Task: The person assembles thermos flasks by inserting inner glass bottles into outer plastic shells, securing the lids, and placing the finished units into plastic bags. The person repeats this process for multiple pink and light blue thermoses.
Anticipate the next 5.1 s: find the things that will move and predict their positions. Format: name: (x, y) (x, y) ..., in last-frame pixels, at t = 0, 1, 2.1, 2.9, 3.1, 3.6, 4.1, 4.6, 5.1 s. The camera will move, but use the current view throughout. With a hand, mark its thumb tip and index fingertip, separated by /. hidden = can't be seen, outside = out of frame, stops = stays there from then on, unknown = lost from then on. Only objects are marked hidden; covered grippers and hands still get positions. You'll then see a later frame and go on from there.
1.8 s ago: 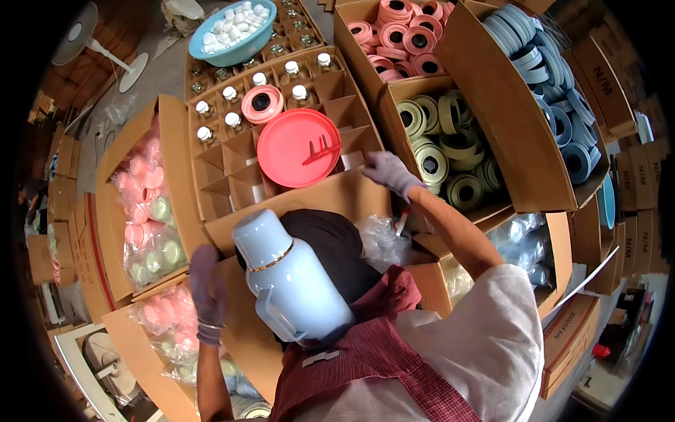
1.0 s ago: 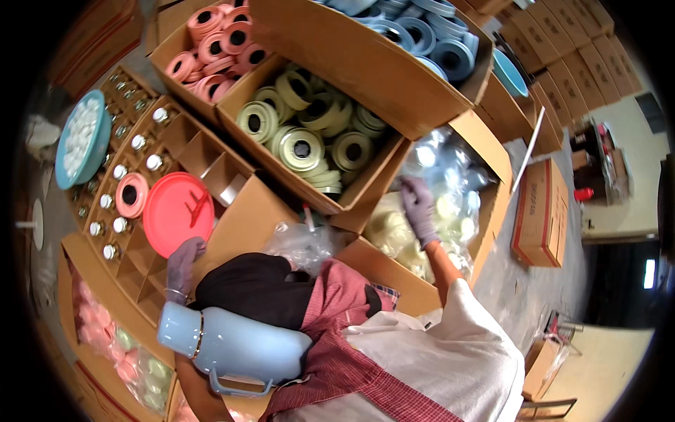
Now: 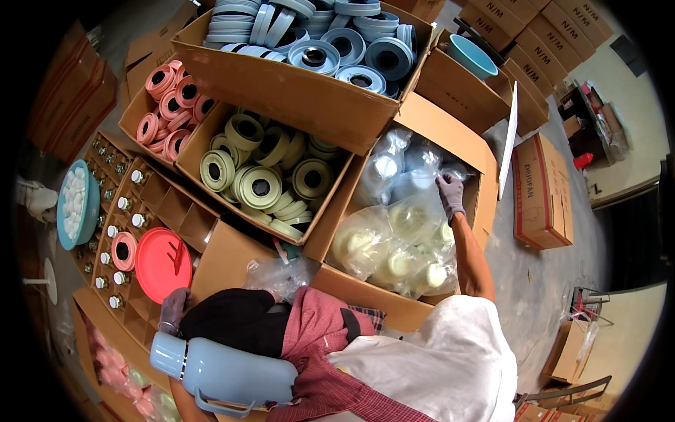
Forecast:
light blue thermos: (227, 371) (227, 371) (243, 366) (382, 174) (394, 185) (382, 201) (382, 201) (382, 201) hidden
clear plastic bag: (448, 174) (154, 283) (227, 375) (383, 170) (395, 183) (381, 202) (381, 202) (381, 202) hidden
light blue thermos shell with flower print: hidden hidden hidden (444, 210) (444, 210) (444, 210) (437, 206) (447, 186) (192, 338)
light blue cup lid: hidden hidden hidden (454, 204) (454, 204) (454, 204) (448, 204) (490, 192) (233, 404)
left hand: (184, 294)/(187, 296) (147, 281)/(150, 265) (298, 411)/(300, 399) (348, 330)/(351, 316) (340, 298)/(342, 285) (371, 263)/(375, 243) (311, 291)/(307, 273) (325, 238)/(326, 220) (155, 292)/(162, 281)
right hand: (437, 178)/(439, 181) (174, 279)/(147, 259) (327, 346)/(313, 347) (400, 202)/(403, 190) (391, 211)/(394, 205) (417, 234)/(428, 215) (440, 202)/(454, 186) (489, 217)/(488, 181) (248, 348)/(261, 400)

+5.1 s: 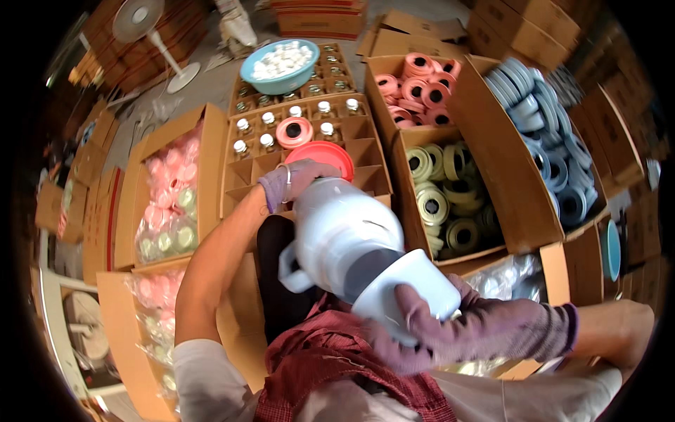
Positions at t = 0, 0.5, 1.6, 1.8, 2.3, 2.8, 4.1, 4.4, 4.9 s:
light blue thermos shell with flower print: (343, 234) (299, 266) (306, 270) (306, 270) (269, 301) (259, 294) (277, 219) (277, 240) (308, 289)
light blue cup lid: (406, 295) (325, 174) hidden hidden (317, 176) stops
silver glass inner bottle: (327, 134) (327, 134) (300, 158) (263, 167) (276, 219) (296, 280) (317, 211) (313, 221) (305, 240)
left hand: (335, 181)/(343, 182) (266, 231)/(277, 240) (263, 170)/(239, 127) (230, 156)/(223, 123) (228, 289)/(232, 275) (274, 303)/(267, 269) (267, 221)/(266, 213) (258, 214)/(257, 205) (298, 265)/(304, 254)
right hand: (431, 277)/(385, 317) (326, 187)/(326, 165) (358, 153)/(348, 164) (321, 192)/(315, 196) (318, 342)/(306, 289) (295, 312)/(282, 250) (277, 234)/(282, 167) (328, 303)/(336, 268) (537, 168)/(541, 150)

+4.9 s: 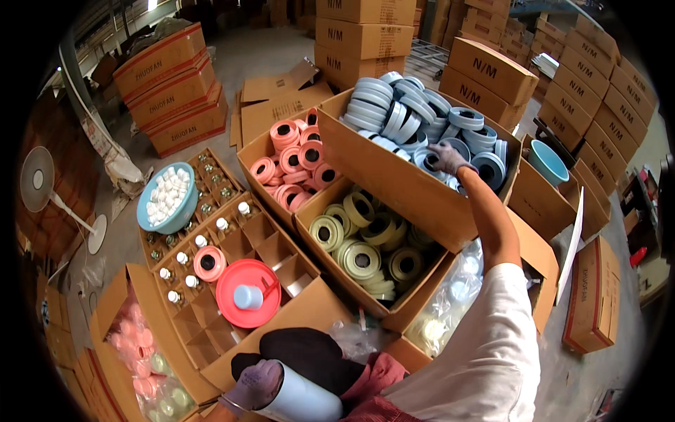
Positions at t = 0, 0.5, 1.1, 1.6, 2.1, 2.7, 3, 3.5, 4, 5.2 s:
light blue thermos shell with flower print: (298, 399) (295, 396) (295, 396) (295, 396) (303, 399) (342, 394) (325, 386) (318, 376) (303, 371) (287, 371)
silver glass inner bottle: (263, 372) (270, 386) (270, 386) (270, 386) hidden hidden hidden hidden hidden hidden
light blue round base cap: (433, 161) (367, 155) (221, 331) (238, 373) (271, 374) (370, 365) (362, 366) (362, 358) (346, 348) (325, 341)
left hand: (278, 384)/(276, 374) (237, 350)/(223, 331) (203, 344)/(213, 322) (256, 394)/(236, 365) (281, 396)/(266, 374) (301, 392)/(310, 388) (293, 405)/(292, 392) (281, 390)/(281, 385) (268, 384)/(267, 379) (261, 390)/(258, 381)
right hand: (433, 165)/(429, 146) (383, 180)/(380, 150) (242, 337)/(210, 338) (259, 325)/(263, 332) (259, 350)/(251, 361) (345, 352)/(336, 348) (341, 337)/(326, 334) (341, 327)/(327, 336) (342, 343)/(328, 324) (330, 331)/(314, 329)

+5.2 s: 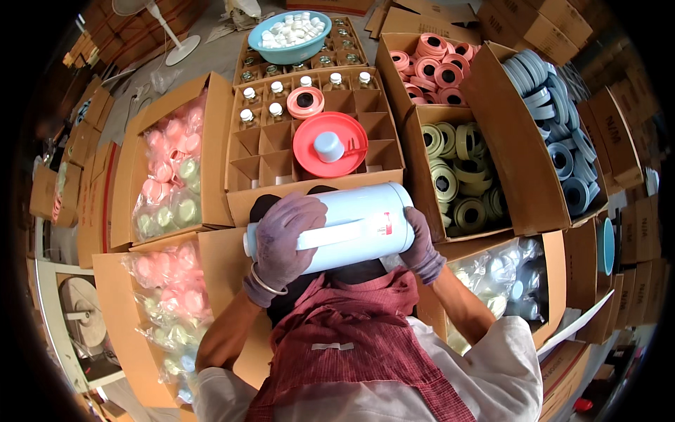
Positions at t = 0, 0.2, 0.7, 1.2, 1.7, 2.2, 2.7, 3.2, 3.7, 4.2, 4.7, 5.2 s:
light blue thermos shell with flower print: (335, 228) (337, 249) (338, 240) (350, 271) (341, 269) (328, 293) (227, 207) (244, 170) (249, 162) (317, 257) (341, 273) (324, 273)
light blue cup lid: (329, 147) (329, 147) (329, 147) (329, 147) (329, 147) (329, 147) (328, 145) (316, 158) (325, 196) hidden hidden hidden
light blue round base cap: (403, 216) (397, 225) (401, 225) (401, 245) (360, 232) (350, 286) (176, 185) (201, 169) (193, 133) (310, 208) (362, 247) (355, 231)
red pronged wrench: (354, 149) (354, 149) (354, 149) (354, 149) (354, 149) (354, 149) hidden hidden hidden (347, 154) (400, 251) (367, 205)
left hand: (313, 224)/(318, 213) (301, 239)/(304, 230) (307, 225)/(314, 211) (307, 248)/(314, 248) (313, 275)/(307, 249) (306, 318)/(303, 272) (208, 234)/(217, 245) (227, 191)/(236, 185) (218, 190)/(233, 193) (268, 260)/(279, 247) (306, 240)/(318, 241) (284, 269)/(286, 258)
right hand: (405, 213)/(385, 205) (414, 270)/(388, 198) (398, 206)/(385, 186) (388, 256)/(363, 213) (334, 232)/(319, 210) (363, 330)/(313, 305) (327, 154)/(325, 135) (316, 176)/(319, 130) (327, 195)/(326, 181) (346, 153)/(347, 152) (391, 256)/(382, 237) (358, 206)/(362, 204)

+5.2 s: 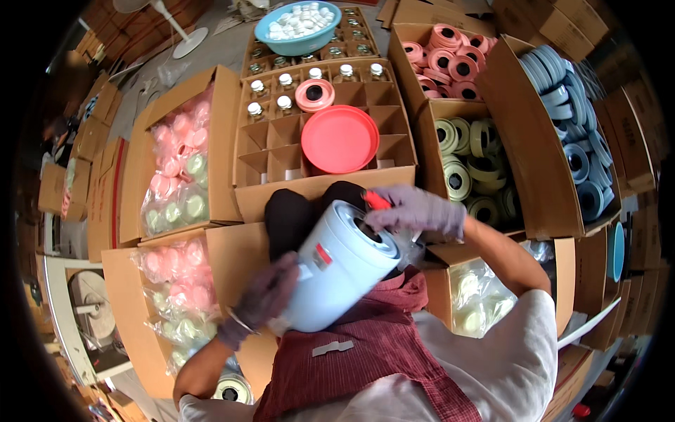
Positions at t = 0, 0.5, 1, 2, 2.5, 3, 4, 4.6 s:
light blue thermos shell with flower print: (332, 272) (306, 267) (323, 268) (333, 256) (333, 256) (333, 256) (326, 265) (375, 267)
light blue cup lid: hidden (290, 202) (308, 197) (327, 198) (327, 198) (327, 198) (315, 210) (392, 211)
light blue round base cap: (365, 232) (359, 279) (353, 318) hidden hidden hidden hidden hidden
red pronged wrench: (379, 204) (357, 144) stops
clear plastic bag: hidden hidden (523, 261) (365, 79) (374, 127) (309, 179) (322, 240) (384, 248)
left hand: (291, 271)/(293, 258) (289, 303)/(308, 289) (279, 212)/(287, 191) (357, 135)/(364, 105) (322, 118)/(327, 104) (267, 178)/(277, 167) (294, 311)/(304, 305) (405, 360)/(418, 352)
right hand: (369, 208)/(373, 205) (377, 148)/(378, 141) (517, 265)/(518, 275) (367, 14)/(353, 15) (336, 126)/(343, 113) (354, 165)/(362, 155) (363, 250)/(359, 239) (405, 275)/(400, 268)

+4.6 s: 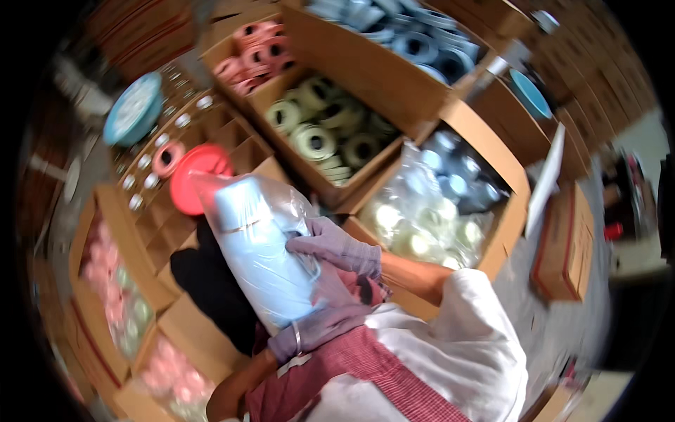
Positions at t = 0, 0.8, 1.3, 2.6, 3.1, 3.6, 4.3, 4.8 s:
light blue thermos shell with flower print: (266, 258) (484, 214) (483, 219) hidden hidden hidden hidden hidden
light blue cup lid: (241, 204) (494, 210) (488, 221) hidden hidden hidden hidden hidden
clear plastic bag: (258, 237) (485, 210) (484, 217) hidden hidden hidden hidden hidden
light blue thermos shell: (452, 188) (452, 188) (452, 188) (229, 174) (172, 246) (209, 235) (194, 219) (188, 219)
light blue cup lid: (458, 185) (458, 185) (458, 185) (322, 179) (231, 146) (215, 179) stops
pink round base cap: (168, 158) (168, 158) (168, 158) (168, 158) (168, 158) (168, 158) (159, 166) (154, 172)
left hand: (359, 323)/(370, 309) (306, 259)/(311, 253) (309, 253)/(313, 249) (165, 183)/(179, 171) (149, 243)/(155, 248) (205, 262)/(201, 240) (184, 234)/(184, 224) (186, 237)/(188, 228)
right hand: (289, 248)/(289, 246) (475, 234)/(478, 234) (451, 207)/(454, 213) (375, 148)/(316, 165) (235, 168)/(230, 130) (192, 145)/(198, 135) (177, 165)/(183, 158) (191, 161)/(184, 155)

